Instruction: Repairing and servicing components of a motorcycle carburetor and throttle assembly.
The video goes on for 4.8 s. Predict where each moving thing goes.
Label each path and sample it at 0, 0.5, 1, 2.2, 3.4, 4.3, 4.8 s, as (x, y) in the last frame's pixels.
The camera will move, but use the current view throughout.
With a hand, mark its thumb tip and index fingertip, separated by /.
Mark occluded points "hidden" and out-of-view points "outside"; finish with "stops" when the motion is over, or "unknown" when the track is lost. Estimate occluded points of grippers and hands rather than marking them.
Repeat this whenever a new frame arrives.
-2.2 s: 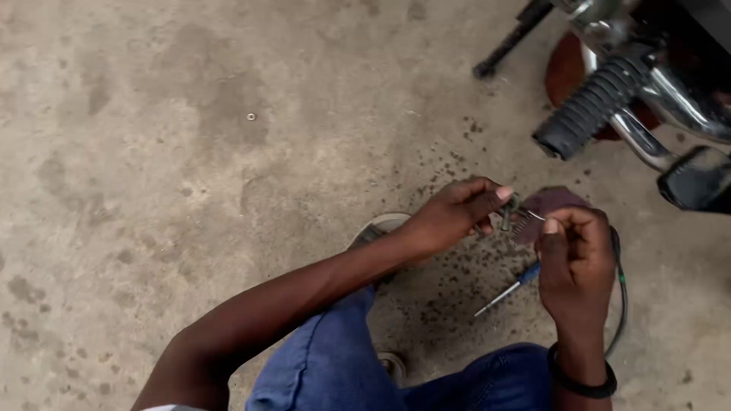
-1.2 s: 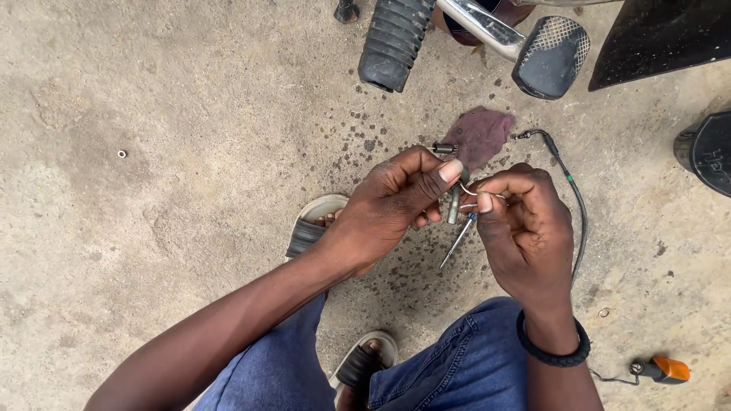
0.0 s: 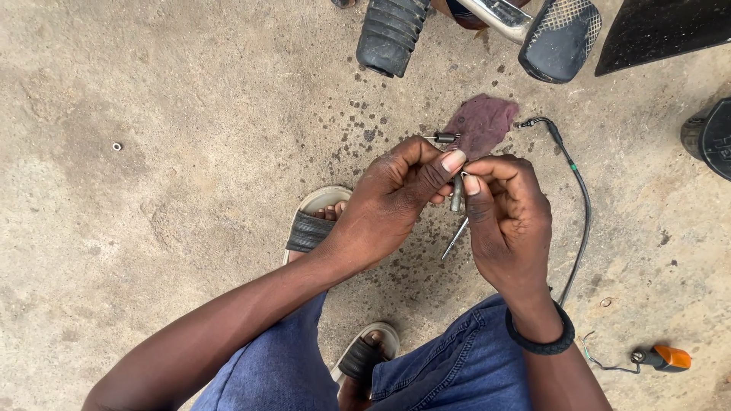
metal carburetor cap with bent tube: (458, 180) (456, 188) (460, 192) (452, 196) (454, 211) (463, 203) (465, 202)
white string: (465, 175) (486, 179) hidden hidden hidden (466, 225) (470, 229)
left hand: (452, 165)/(449, 183) (451, 173)/(446, 187) (460, 179)/(441, 188) (456, 181)/(448, 188) (463, 196)/(447, 196) (467, 187)/(454, 196) (470, 186)/(454, 198)
right hand: (468, 182)/(473, 169) (469, 184)/(471, 171) (470, 184)/(470, 174) (467, 194)/(469, 183) (466, 210)/(465, 197) (475, 205)/(473, 191) (480, 212)/(476, 189)

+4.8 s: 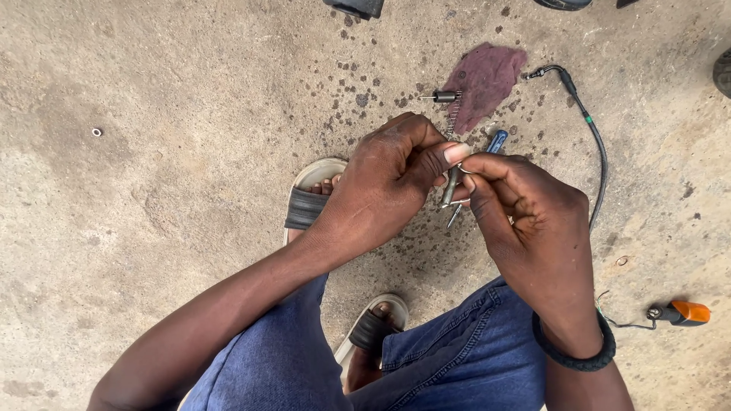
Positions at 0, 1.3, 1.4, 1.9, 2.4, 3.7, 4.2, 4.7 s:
metal carburetor cap with bent tube: (453, 174) (428, 135) (429, 129) (464, 160) (511, 200) (548, 243) (553, 246) (557, 244)
white string: (460, 202) (436, 134) (438, 129) (472, 162) (527, 205) (502, 276) (506, 277) (514, 275)
cylindrical throttle slide with needle: (445, 96) (445, 96) (445, 96) (440, 98) outside outside (730, 318) (682, 317)
left hand: (457, 155)/(442, 170) (425, 112)/(412, 152) (426, 105)/(412, 148) (464, 128)/(440, 173) (529, 150)/(488, 208) (574, 203)/(549, 241) (581, 203)/(536, 251) (580, 208)/(492, 256)
right hand: (470, 183)/(463, 157) (511, 112)/(508, 101) (473, 111)/(467, 97) (433, 107)/(430, 90) (671, 323)/(670, 227) (648, 311)/(688, 275) (622, 302)/(673, 270) (571, 296)/(634, 262)

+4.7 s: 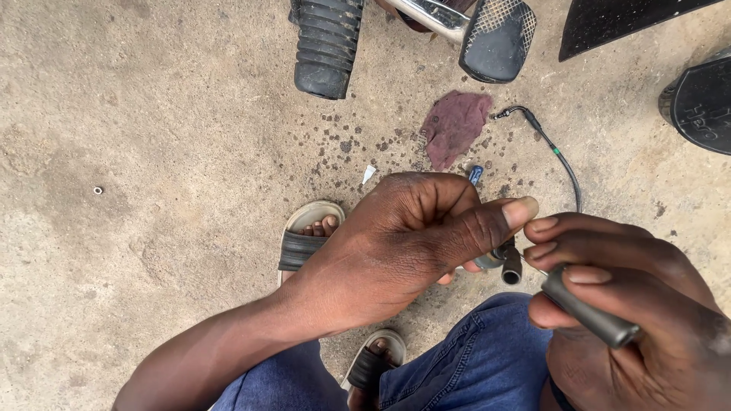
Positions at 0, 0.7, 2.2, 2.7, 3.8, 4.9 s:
metal carburetor cap with bent tube: (503, 256) (509, 261) (507, 262) (508, 268) (515, 267) (501, 265)
white string: (470, 288) (479, 284) (470, 281) (515, 258) (522, 259) (516, 255)
cylindrical throttle slide with needle: (588, 306) (639, 313) (663, 328) (614, 326) (623, 331) (621, 318)
left hand: (514, 221)/(451, 272) (534, 217)/(473, 278) (516, 218)/(454, 276) (518, 229)/(467, 284) (525, 229)/(468, 283) (526, 219)/(479, 283)
right hand: (531, 306)/(574, 268) (587, 310)/(624, 299) (604, 325)/(629, 311) (570, 326)/(612, 288) (544, 334)/(599, 292) (568, 313)/(613, 279)

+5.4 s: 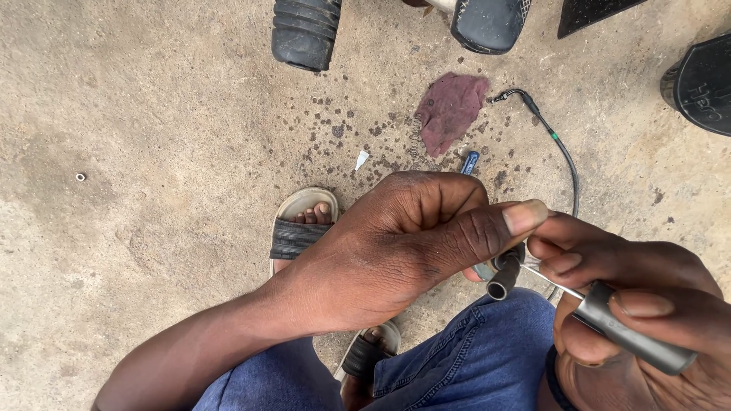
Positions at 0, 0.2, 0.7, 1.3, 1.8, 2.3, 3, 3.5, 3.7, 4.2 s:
metal carburetor cap with bent tube: (504, 266) (505, 266) (505, 267) (511, 295) (515, 305) (516, 307) (520, 311) (522, 317) stops
white string: (516, 258) (517, 260) (515, 258) (519, 279) (521, 286) (507, 300) (511, 305) (513, 309) (505, 323) (530, 301)
cylindrical throttle slide with needle: (633, 329) (632, 332) (624, 330) (604, 346) (637, 354) (629, 353) (627, 363) (632, 366) (631, 369) (600, 364)
left hand: (527, 219)/(467, 280) (519, 222)/(462, 281) (529, 222)/(479, 283) (521, 245)/(454, 276) (535, 259)/(465, 283) (533, 261)/(466, 280) (538, 264)/(468, 277) (547, 275)/(470, 285) (546, 276)/(475, 288) (535, 269)/(483, 285)
right hand: (581, 326)/(625, 293) (586, 334)/(611, 291) (557, 338)/(607, 296) (560, 352)/(587, 319) (585, 363)/(623, 329) (570, 349)/(619, 324) (595, 352)/(620, 332) (595, 363)/(624, 338) (585, 368)/(623, 347) (554, 356)/(595, 342)

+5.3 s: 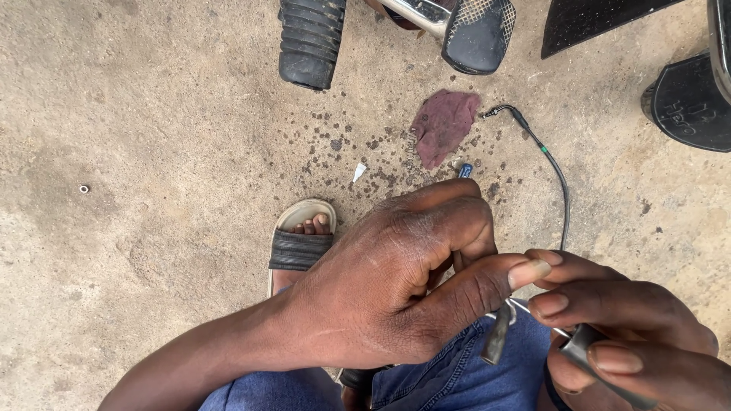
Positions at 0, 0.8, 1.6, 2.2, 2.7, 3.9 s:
metal carburetor cap with bent tube: (501, 319) (485, 310) (512, 260) (504, 269) (476, 181) (466, 185)
white string: (512, 313) (478, 339) (517, 277) (502, 289) (489, 219) (461, 195)
cylindrical throttle slide with needle: (603, 365) (543, 346) (600, 287) (586, 299) (554, 213) (550, 221)
left hand: (513, 276)/(469, 290) (495, 260)/(465, 268) (532, 213)/(463, 232) (533, 228)/(464, 240) (460, 184)/(452, 203) (459, 173)/(458, 192)
right hand: (547, 358)/(592, 340) (501, 340)/(536, 319) (565, 289)/(603, 269) (541, 289)/(571, 272) (512, 228)/(535, 198) (515, 235)/(546, 202)

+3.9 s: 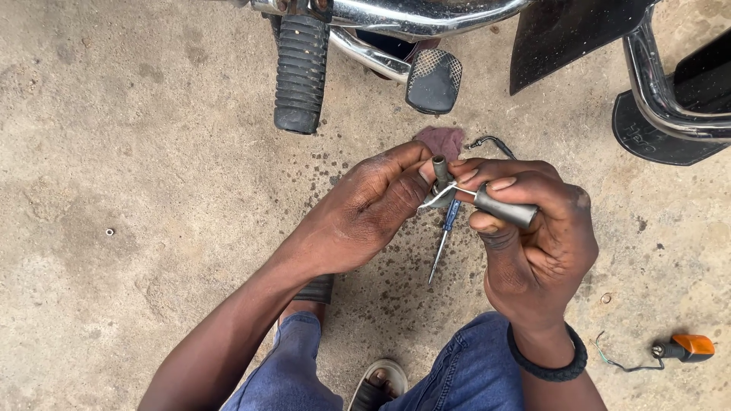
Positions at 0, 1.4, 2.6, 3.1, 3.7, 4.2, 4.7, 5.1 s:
metal carburetor cap with bent tube: (442, 186) (458, 237) (459, 215) (449, 210) (444, 209) (445, 202) (455, 221) (447, 188)
white string: (439, 195) (470, 261) (476, 232) (468, 221) (454, 214) (452, 217) (469, 215) (456, 200)
cylindrical throttle slide with needle: (505, 205) (510, 237) (508, 242) (506, 233) (487, 234) (503, 225) (519, 217) (495, 242)
left hand: (433, 176)/(438, 194) (448, 235)/(429, 237) (460, 254)/(459, 212) (447, 237)/(461, 188) (436, 231)/(457, 184) (441, 236)/(449, 182) (443, 247)/(462, 199) (442, 214)/(447, 163)
right hand: (478, 220)/(501, 191) (499, 251)/(496, 224) (471, 241)/(470, 219) (474, 232)/(462, 230) (451, 226)/(454, 218) (457, 238)/(462, 218) (475, 211)/(474, 193) (453, 226)/(456, 204)

